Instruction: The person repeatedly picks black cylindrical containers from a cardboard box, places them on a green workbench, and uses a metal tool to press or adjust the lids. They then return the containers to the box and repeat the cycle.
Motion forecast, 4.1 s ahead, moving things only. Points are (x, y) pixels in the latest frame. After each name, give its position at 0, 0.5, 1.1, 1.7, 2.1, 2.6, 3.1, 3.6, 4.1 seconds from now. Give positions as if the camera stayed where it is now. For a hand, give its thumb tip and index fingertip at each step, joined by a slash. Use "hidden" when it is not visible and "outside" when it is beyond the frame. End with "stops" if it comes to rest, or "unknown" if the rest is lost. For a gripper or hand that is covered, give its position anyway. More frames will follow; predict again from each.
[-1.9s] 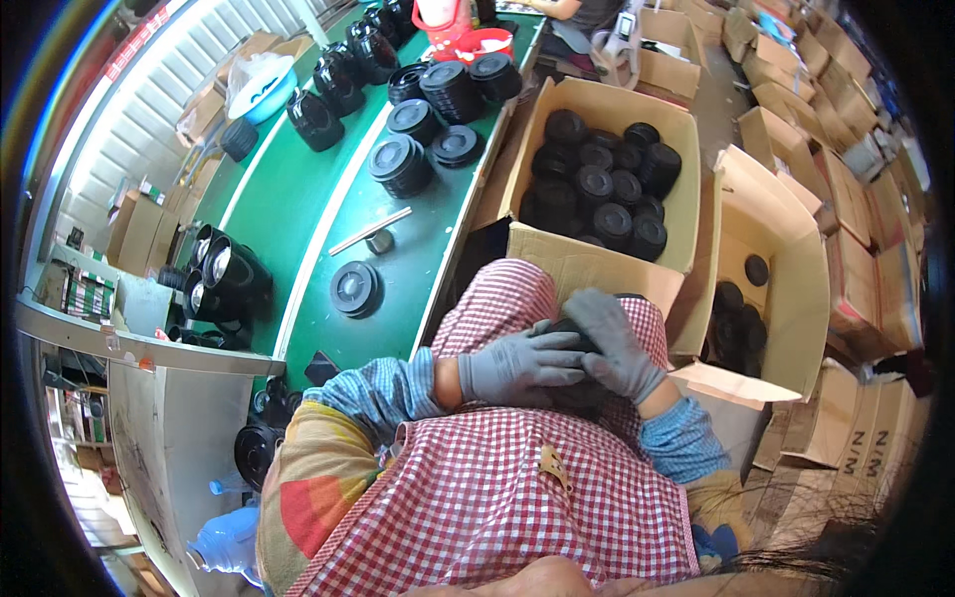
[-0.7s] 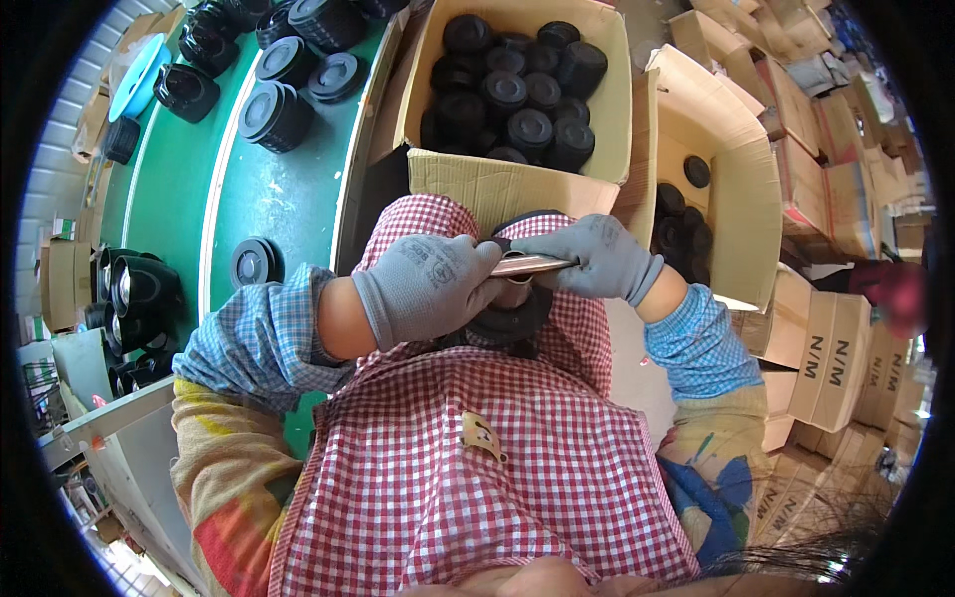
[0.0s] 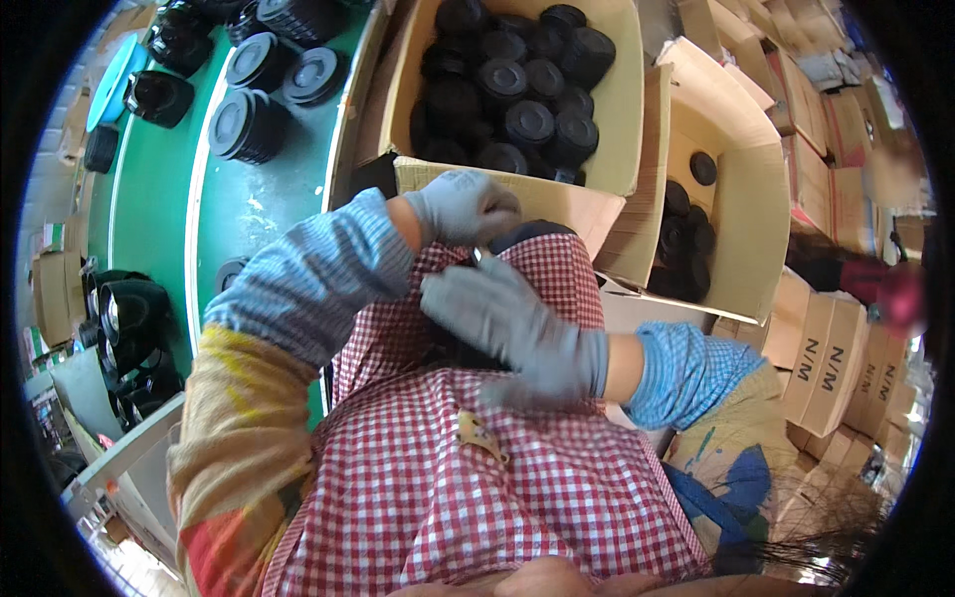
metal T-handle socket tool: (480, 260) (473, 261) (511, 260) (486, 280) (464, 217) (261, 197) (258, 220) stops
glossy black thermos jug: (466, 349) (466, 349) (466, 349) (466, 349) (466, 349) (474, 329) (491, 338) (477, 330) (464, 317)
round black screw lid: (485, 325) (464, 303) (486, 272) (497, 308) (487, 297) (483, 283) (559, 281) (481, 240) (464, 239)
left hand: (508, 219)/(507, 215) (556, 392)/(569, 372) (507, 383)/(498, 368) (449, 318)/(473, 265) (410, 257)/(419, 226) (263, 220)/(259, 212) (439, 378)/(424, 334) (402, 337)/(426, 321) (400, 339)/(432, 307)
right hand: (487, 407)/(433, 299) (572, 255)/(473, 228) (511, 239)/(517, 241) (522, 280)/(534, 252) (532, 254)/(535, 165) (501, 353)/(502, 265) (589, 357)/(586, 235) (608, 362)/(604, 284) (607, 391)/(603, 318)

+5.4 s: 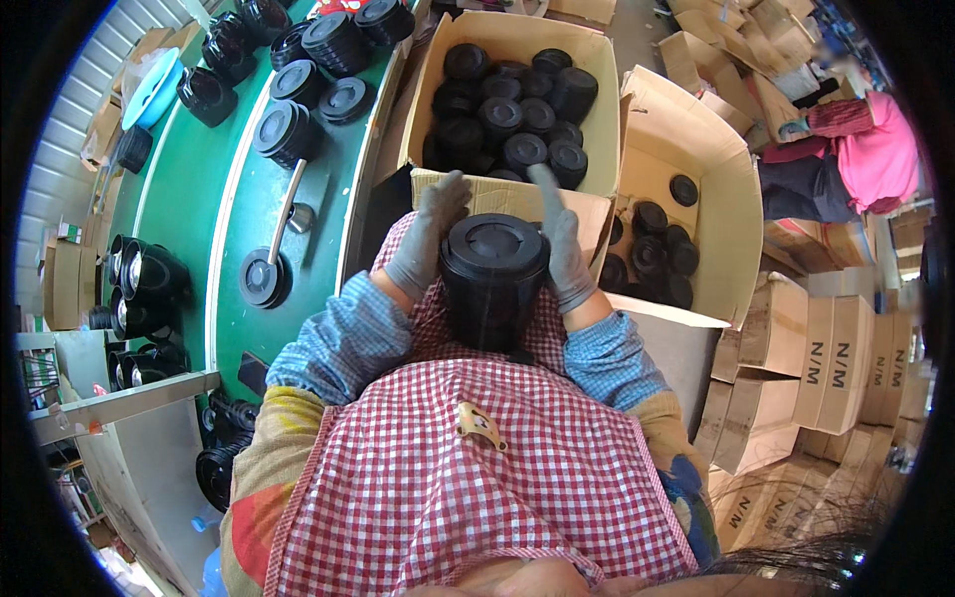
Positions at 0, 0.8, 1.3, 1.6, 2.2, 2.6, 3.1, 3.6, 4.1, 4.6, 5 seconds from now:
glossy black thermos jug: (491, 296) (492, 295) (498, 284) (491, 285) (491, 282) (495, 288) (494, 289) (502, 282) (473, 244) (465, 274) (605, 214)
round black screw lid: (494, 243) (496, 245) (506, 220) (496, 219) (499, 220) (498, 230) (499, 218) (226, 172) (255, 215) stops
left hand: (424, 182)/(459, 176) (405, 190)/(449, 187) (475, 184)/(490, 195) (423, 164)/(446, 162) (450, 210)/(474, 182) (415, 175)/(444, 169) (483, 247)/(504, 193) (232, 185)/(221, 177) (337, 256)/(322, 205) (438, 340)/(424, 323) (572, 269)/(608, 218)
right hand: (564, 201)/(541, 172) (594, 202)/(540, 184) (560, 200)/(520, 202) (610, 192)/(583, 181) (553, 222)/(535, 184) (587, 207)/(573, 181) (541, 223)/(511, 187) (511, 302)/(549, 207) (484, 316)/(492, 172) (554, 306)/(568, 244) (657, 260)/(631, 230)

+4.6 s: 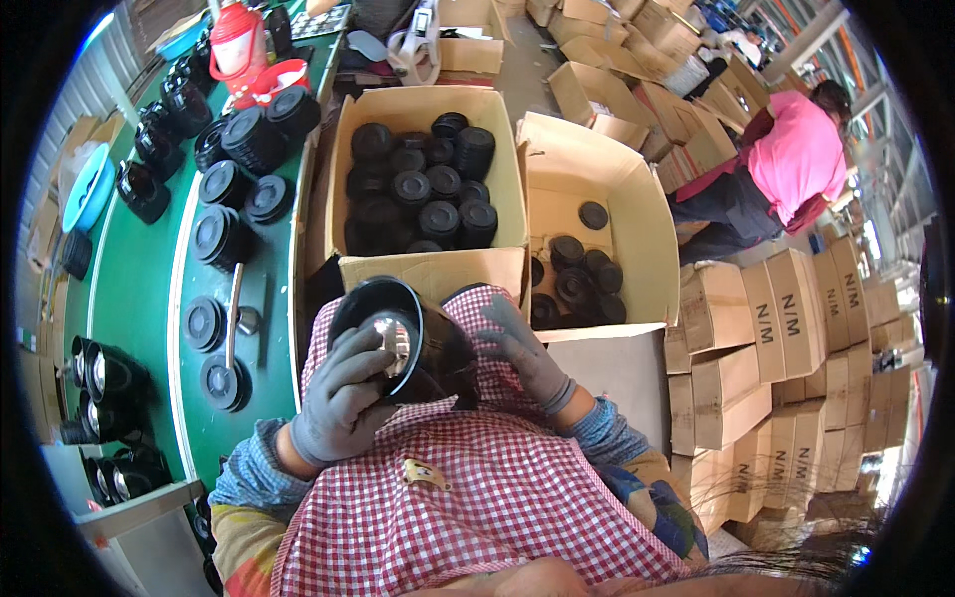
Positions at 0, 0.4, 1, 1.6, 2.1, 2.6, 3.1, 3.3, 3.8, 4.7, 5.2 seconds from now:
glossy black thermos jug: (406, 346) (519, 261) (558, 246) (539, 294) hidden hidden hidden hidden hidden hidden hidden
glossy black thermos jug: (115, 372) (115, 372) (115, 372) (115, 372) (115, 372) (120, 377) (250, 278) (383, 317) (438, 360) (428, 359) (428, 359)
round black screw lid: (210, 234) (210, 234) (210, 234) (210, 234) (210, 234) (210, 234) (210, 234) (210, 234) (210, 234) (177, 222) (417, 308)
left hand: (397, 407)/(381, 394) (495, 320)/(515, 269) (353, 337)/(352, 305) (353, 323)/(350, 293) (280, 328)/(271, 305) (130, 385)/(116, 383) (243, 340)/(218, 325) (362, 370)/(349, 348) (400, 375)/(401, 345) (185, 242)/(171, 224) (381, 298)/(408, 277)
right hand: (489, 355)/(489, 298) (575, 288)/(546, 268) (579, 264)/(561, 263) (526, 321)/(533, 314) (605, 263)/(591, 259) (584, 264)/(578, 260) (477, 232)/(470, 206) (527, 255)/(519, 238) (443, 365)/(416, 333) (427, 279)/(418, 245) (456, 291)/(430, 301)

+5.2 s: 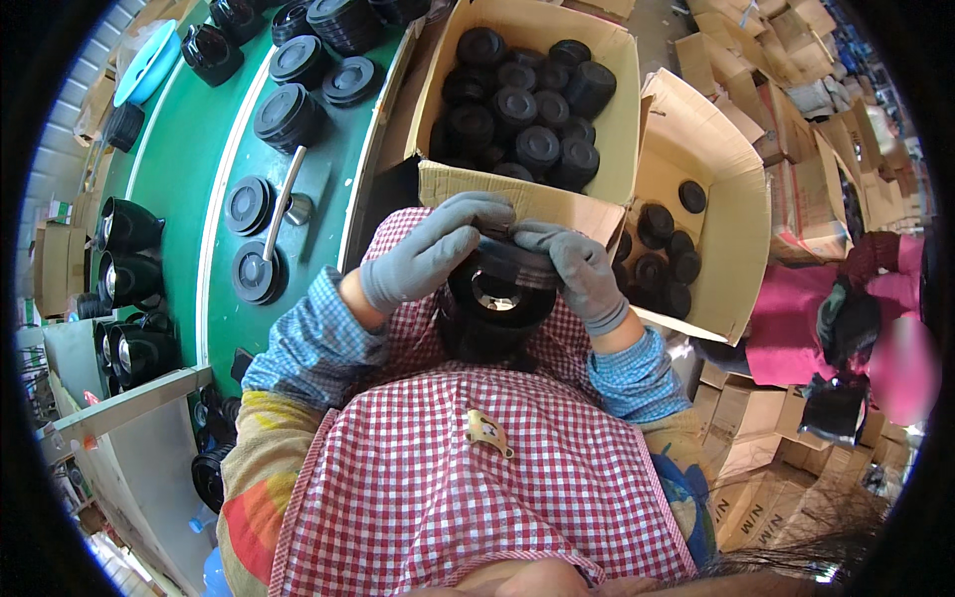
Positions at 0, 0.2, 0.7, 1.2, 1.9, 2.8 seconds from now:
glossy black thermos jug: (492, 310) (493, 331) (491, 329) (502, 323) (483, 318) (497, 331)
round black screw lid: (510, 257) (510, 288) (508, 285) (518, 278) (508, 270) (516, 282)
left hand: (471, 236)/(508, 215) (484, 254)/(511, 258) (487, 267)/(505, 263) (505, 342)/(521, 227) (500, 282)/(487, 188) (523, 323)/(530, 223)
right hand: (560, 249)/(522, 246) (541, 278)/(520, 274) (523, 281)/(523, 283) (552, 243)/(522, 221) (553, 280)/(512, 236) (537, 254)/(511, 226)

